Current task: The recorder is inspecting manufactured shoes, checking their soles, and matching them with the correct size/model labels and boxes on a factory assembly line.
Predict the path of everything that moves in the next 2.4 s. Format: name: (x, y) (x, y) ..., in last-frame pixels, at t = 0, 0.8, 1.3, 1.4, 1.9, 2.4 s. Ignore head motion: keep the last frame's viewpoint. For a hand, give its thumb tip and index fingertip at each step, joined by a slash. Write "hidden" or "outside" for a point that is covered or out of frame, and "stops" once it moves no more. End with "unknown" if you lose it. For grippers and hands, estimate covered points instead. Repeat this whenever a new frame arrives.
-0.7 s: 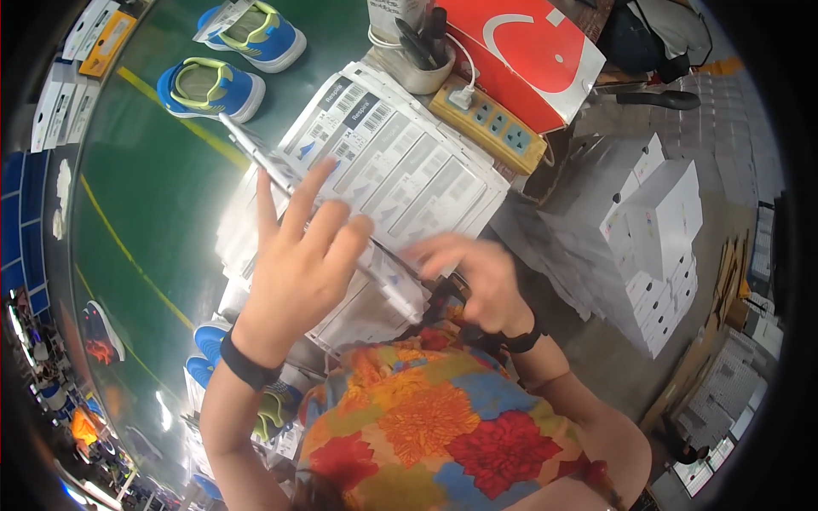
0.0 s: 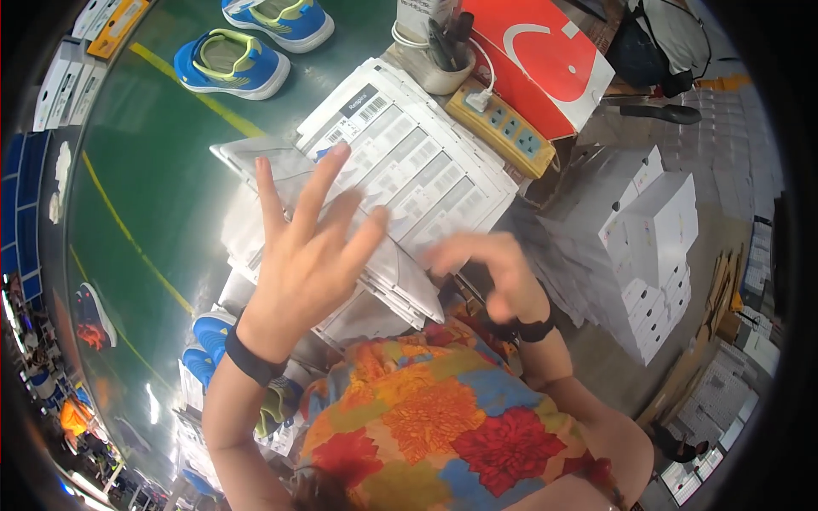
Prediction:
white printed label sheet: hidden hidden hidden (398, 161) (407, 160) (413, 170)
left hand: (348, 234)/(353, 231) (338, 239)/(369, 224) (348, 247)/(366, 238) (348, 246)/(368, 233) (347, 263)/(353, 256) (339, 270)/(355, 251)
right hand: (475, 331)/(447, 270) (434, 312)/(453, 303) (457, 254)/(468, 241) (437, 310)/(441, 293) (426, 260)/(441, 239) (506, 224)/(505, 214)

